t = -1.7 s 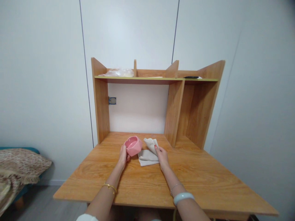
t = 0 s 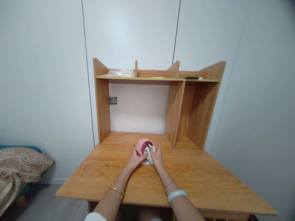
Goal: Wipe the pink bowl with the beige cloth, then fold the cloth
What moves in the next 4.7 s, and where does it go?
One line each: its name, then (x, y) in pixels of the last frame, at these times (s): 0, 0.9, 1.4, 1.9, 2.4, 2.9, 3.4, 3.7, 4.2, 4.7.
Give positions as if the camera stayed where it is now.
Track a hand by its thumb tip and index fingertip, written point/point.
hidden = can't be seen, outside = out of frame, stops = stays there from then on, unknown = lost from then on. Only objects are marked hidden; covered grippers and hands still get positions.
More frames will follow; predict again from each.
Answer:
left hand: (148, 155)/(143, 147) (144, 154)/(139, 145) (148, 157)/(140, 146) (147, 157)/(143, 149) (144, 155)/(140, 145) (148, 156)/(139, 145) (146, 156)/(141, 150) (144, 155)/(139, 146) (145, 153)/(138, 144) (148, 158)/(143, 152)

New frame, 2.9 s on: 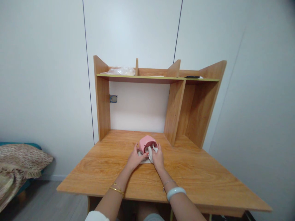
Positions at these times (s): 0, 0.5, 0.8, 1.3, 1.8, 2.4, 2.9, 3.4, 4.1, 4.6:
left hand: (147, 153)/(139, 143) (146, 154)/(141, 147) (143, 152)/(139, 143) (145, 150)/(137, 142) (148, 155)/(143, 149) (144, 153)/(141, 145) (149, 157)/(138, 141) (149, 157)/(143, 146) (144, 156)/(139, 142) (150, 159)/(144, 149)

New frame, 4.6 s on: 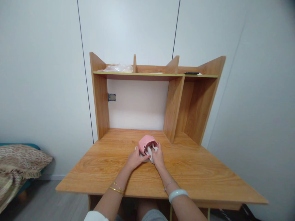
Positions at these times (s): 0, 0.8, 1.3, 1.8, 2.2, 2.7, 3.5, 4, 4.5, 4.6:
left hand: (149, 156)/(143, 147) (145, 151)/(140, 142) (149, 155)/(142, 143) (147, 154)/(141, 149) (143, 151)/(140, 146) (146, 152)/(140, 142) (142, 150)/(138, 146) (144, 150)/(138, 141) (147, 155)/(141, 147) (146, 154)/(140, 147)

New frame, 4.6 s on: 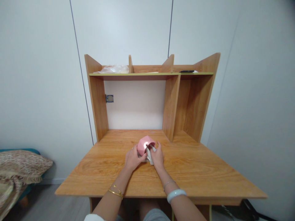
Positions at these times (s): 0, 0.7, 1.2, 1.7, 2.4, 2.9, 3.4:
left hand: (146, 154)/(140, 147) (144, 152)/(138, 142) (147, 154)/(142, 144) (144, 152)/(139, 142) (147, 155)/(142, 146) (145, 152)/(141, 144) (142, 149)/(138, 141)

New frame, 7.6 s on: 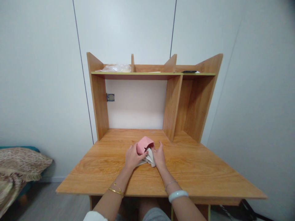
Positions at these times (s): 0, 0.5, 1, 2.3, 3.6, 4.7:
pink bowl: (145, 145) (146, 145) (151, 143) (146, 145) (131, 140) (166, 141)
left hand: (146, 152)/(139, 145) (143, 150)/(139, 145) (149, 156)/(144, 145) (145, 152)/(140, 145) (126, 142)/(130, 149) (130, 142)/(135, 145)

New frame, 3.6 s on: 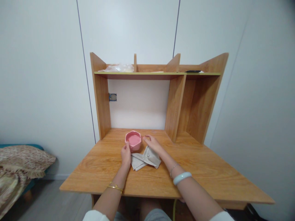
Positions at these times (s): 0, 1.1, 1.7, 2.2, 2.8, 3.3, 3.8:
pink bowl: (133, 141) (168, 141) (166, 142) stops
beige cloth: (147, 159) (149, 161) (156, 166) (158, 162) (154, 159) (159, 158) (150, 157)
left hand: (128, 142)/(131, 149) (132, 142)/(137, 145) (137, 148)/(140, 148) (132, 157)/(135, 155) (131, 150)/(132, 148) (156, 167)/(158, 165) (161, 179)/(161, 167)
right hand: (143, 138)/(144, 137) (175, 140)/(174, 140) (162, 146)/(165, 149) (174, 158)/(173, 157) (171, 154)/(173, 154) (177, 151)/(176, 150) (158, 141)/(155, 139)

